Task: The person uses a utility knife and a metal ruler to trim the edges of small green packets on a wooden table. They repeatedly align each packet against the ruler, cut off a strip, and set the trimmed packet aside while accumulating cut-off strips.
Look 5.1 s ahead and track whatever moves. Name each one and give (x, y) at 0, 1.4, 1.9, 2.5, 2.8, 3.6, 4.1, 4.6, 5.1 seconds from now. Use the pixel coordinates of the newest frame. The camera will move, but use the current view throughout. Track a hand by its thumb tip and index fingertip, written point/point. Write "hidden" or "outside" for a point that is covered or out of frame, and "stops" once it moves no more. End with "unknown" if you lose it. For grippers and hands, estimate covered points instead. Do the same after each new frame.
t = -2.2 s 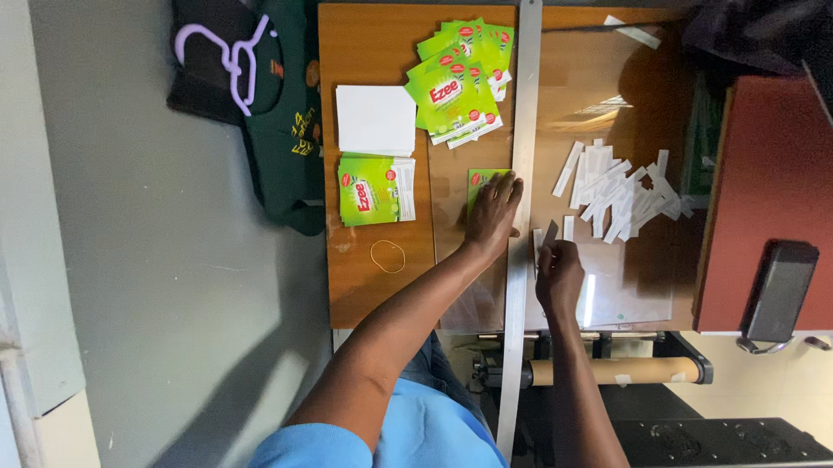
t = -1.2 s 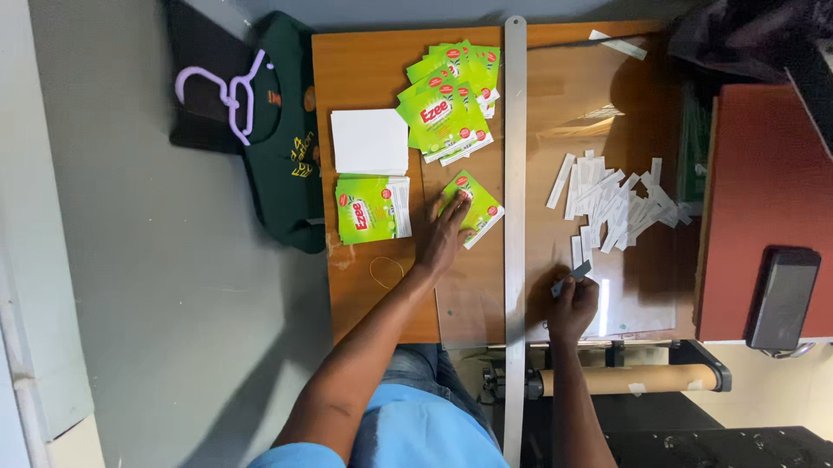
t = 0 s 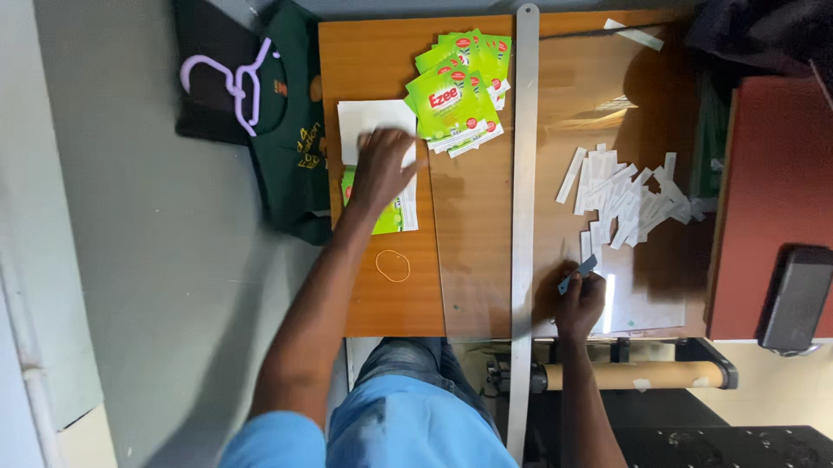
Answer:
utility knife blade: (578, 273) (574, 274) (537, 265) stops
green Ezee packet: (385, 211) (493, 196) (505, 199) (507, 198) stops
left hand: (417, 165)/(417, 141) (495, 224)/(510, 211) (517, 217)/(520, 185) stops
right hand: (581, 275)/(583, 276) (576, 278)/(579, 280) (513, 282)/(529, 257) stops

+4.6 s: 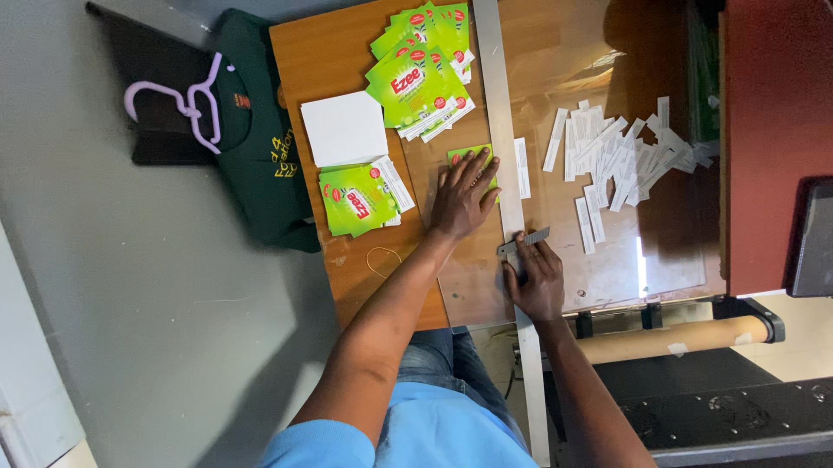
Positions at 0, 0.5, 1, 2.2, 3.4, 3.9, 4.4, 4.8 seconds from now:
left hand: (501, 189)/(499, 161) (500, 189)/(499, 160) (499, 188)/(498, 160) (499, 190)/(496, 162) (510, 213)/(498, 162) stops

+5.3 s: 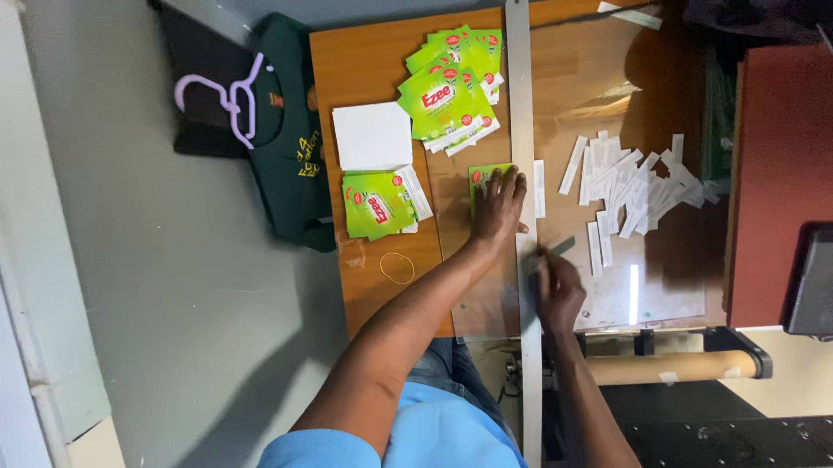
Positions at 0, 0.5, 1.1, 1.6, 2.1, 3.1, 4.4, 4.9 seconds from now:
utility knife blade: (552, 254) (542, 172) (541, 169) (538, 180) (538, 238) (565, 254) stops
green Ezee packet: (501, 191) (501, 193) (503, 194) (501, 192) (500, 191) (471, 192) (439, 105) (439, 105)
left hand: (522, 234)/(520, 179) (522, 229)/(522, 180) (526, 229)/(527, 183) (527, 234)/(525, 180) (526, 230)/(521, 177) (494, 222)/(499, 196) (382, 220)/(360, 188) (398, 225)/(377, 200)
right hand: (537, 264)/(544, 250) (542, 185)/(541, 166) (541, 179)/(538, 160) (539, 186)/(533, 172) (542, 255)/(537, 238) (570, 252)/(573, 253) (563, 249)/(565, 249) (562, 250)/(566, 252)

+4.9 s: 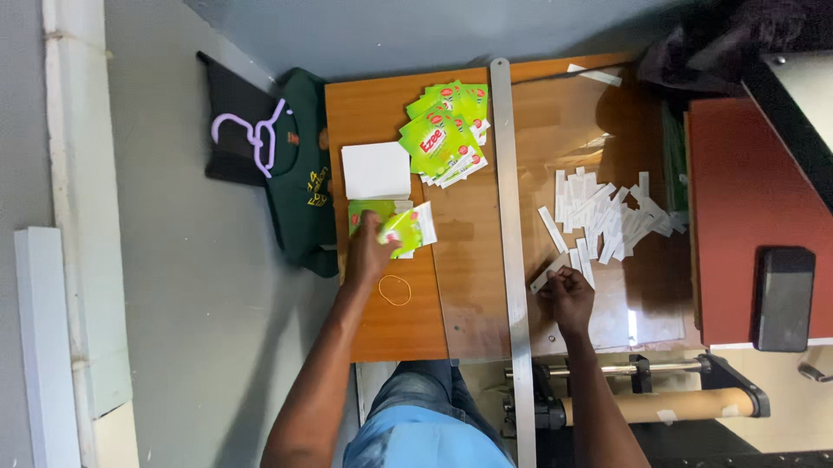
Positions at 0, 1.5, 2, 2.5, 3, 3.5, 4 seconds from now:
utility knife blade: (548, 273) (530, 287) stops
green Ezee packet: (404, 230) (494, 228) stops
left hand: (400, 247)/(381, 223) (499, 242)/(505, 222) stops
right hand: (551, 272)/(554, 274) (509, 304)/(523, 284) stops

